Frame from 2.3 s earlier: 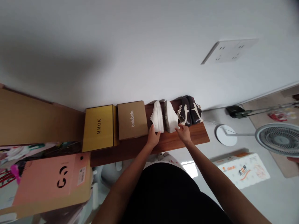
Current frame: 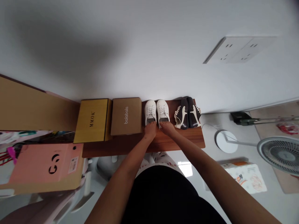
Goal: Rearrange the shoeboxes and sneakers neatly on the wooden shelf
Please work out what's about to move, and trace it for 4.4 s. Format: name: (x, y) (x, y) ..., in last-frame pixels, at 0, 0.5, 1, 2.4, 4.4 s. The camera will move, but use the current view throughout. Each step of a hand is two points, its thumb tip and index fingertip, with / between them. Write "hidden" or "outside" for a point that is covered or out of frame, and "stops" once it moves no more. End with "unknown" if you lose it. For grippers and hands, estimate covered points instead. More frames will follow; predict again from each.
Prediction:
left hand: (155, 128)/(156, 126) (173, 129)/(172, 123) (182, 129)/(180, 126) (186, 125)/(185, 124) (88, 148)/(82, 145)
right hand: (161, 129)/(161, 127) (185, 124)/(184, 122) (191, 125)/(194, 125) (191, 125)/(190, 125) (120, 137)/(129, 134)

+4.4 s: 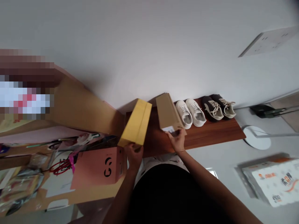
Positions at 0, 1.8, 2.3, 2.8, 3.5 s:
white sneaker: (196, 113) (201, 109) (199, 111) stops
black sneaker with cream stripe: (212, 108) (212, 108) (212, 106) (217, 105) (219, 107)
black sneaker with cream stripe: (225, 106) (225, 106) (226, 102) (229, 103) (233, 104)
left hand: (140, 146)/(134, 144) (189, 118)/(189, 118) (218, 119)/(216, 114) (218, 113)/(215, 112) (169, 147)/(169, 144)
right hand: (167, 132)/(174, 129) (204, 115)/(201, 117) (224, 116)/(222, 113) unknown

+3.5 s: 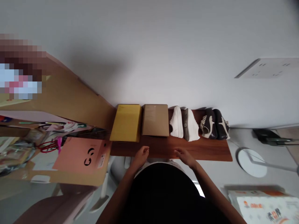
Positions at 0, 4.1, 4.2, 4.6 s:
left hand: (148, 152)/(149, 149) (114, 130)/(115, 129) (114, 129)/(115, 128) (117, 128)/(117, 127)

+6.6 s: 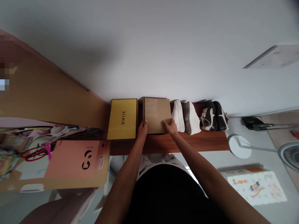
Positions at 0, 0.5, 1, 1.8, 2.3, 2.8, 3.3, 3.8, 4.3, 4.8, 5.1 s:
brown shoebox: (157, 116) (151, 114) (151, 119) (160, 119) (156, 116) (155, 116) stops
left hand: (146, 120)/(145, 120) (143, 126)/(143, 122) (149, 130)/(144, 124) (150, 125)/(150, 126) (147, 124)/(142, 120) (146, 122)/(143, 119) (146, 122)/(143, 119) (155, 123)/(151, 116) (178, 131)/(174, 127) (181, 130)/(179, 127) (182, 130)/(182, 128)
right hand: (164, 121)/(168, 119) (163, 122)/(164, 119) (157, 130)/(155, 125) (175, 128)/(174, 121) (169, 125)/(166, 122) (166, 122)/(164, 121) (164, 122)/(163, 119) (179, 124)/(178, 122) unknown

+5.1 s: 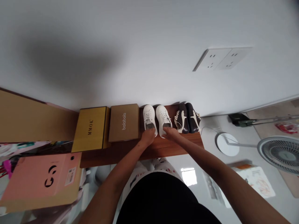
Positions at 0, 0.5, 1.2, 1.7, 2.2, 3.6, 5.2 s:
black sneaker with cream stripe: (182, 118) (182, 118) (182, 118) (182, 118) (181, 116) (179, 116) (163, 124)
black sneaker with cream stripe: (193, 118) (193, 118) (193, 118) (193, 117) (194, 117) (191, 115) (171, 124)
left hand: (155, 136)/(155, 134) (156, 135)/(157, 134) (156, 134)/(155, 131) (182, 135)/(180, 129) (183, 133)/(182, 130) (182, 129)/(182, 129) unknown
right hand: (163, 136)/(164, 133) (163, 134)/(163, 132) (161, 135)/(162, 131) (197, 127)/(201, 125) (192, 129)/(197, 130) (188, 128)/(187, 129) (120, 145)/(137, 137)

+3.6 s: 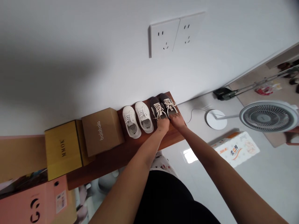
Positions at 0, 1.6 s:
black sneaker with cream stripe: (158, 110) (134, 127)
black sneaker with cream stripe: (170, 106) (141, 126)
right hand: (171, 118)/(171, 119) (97, 160)/(116, 145)

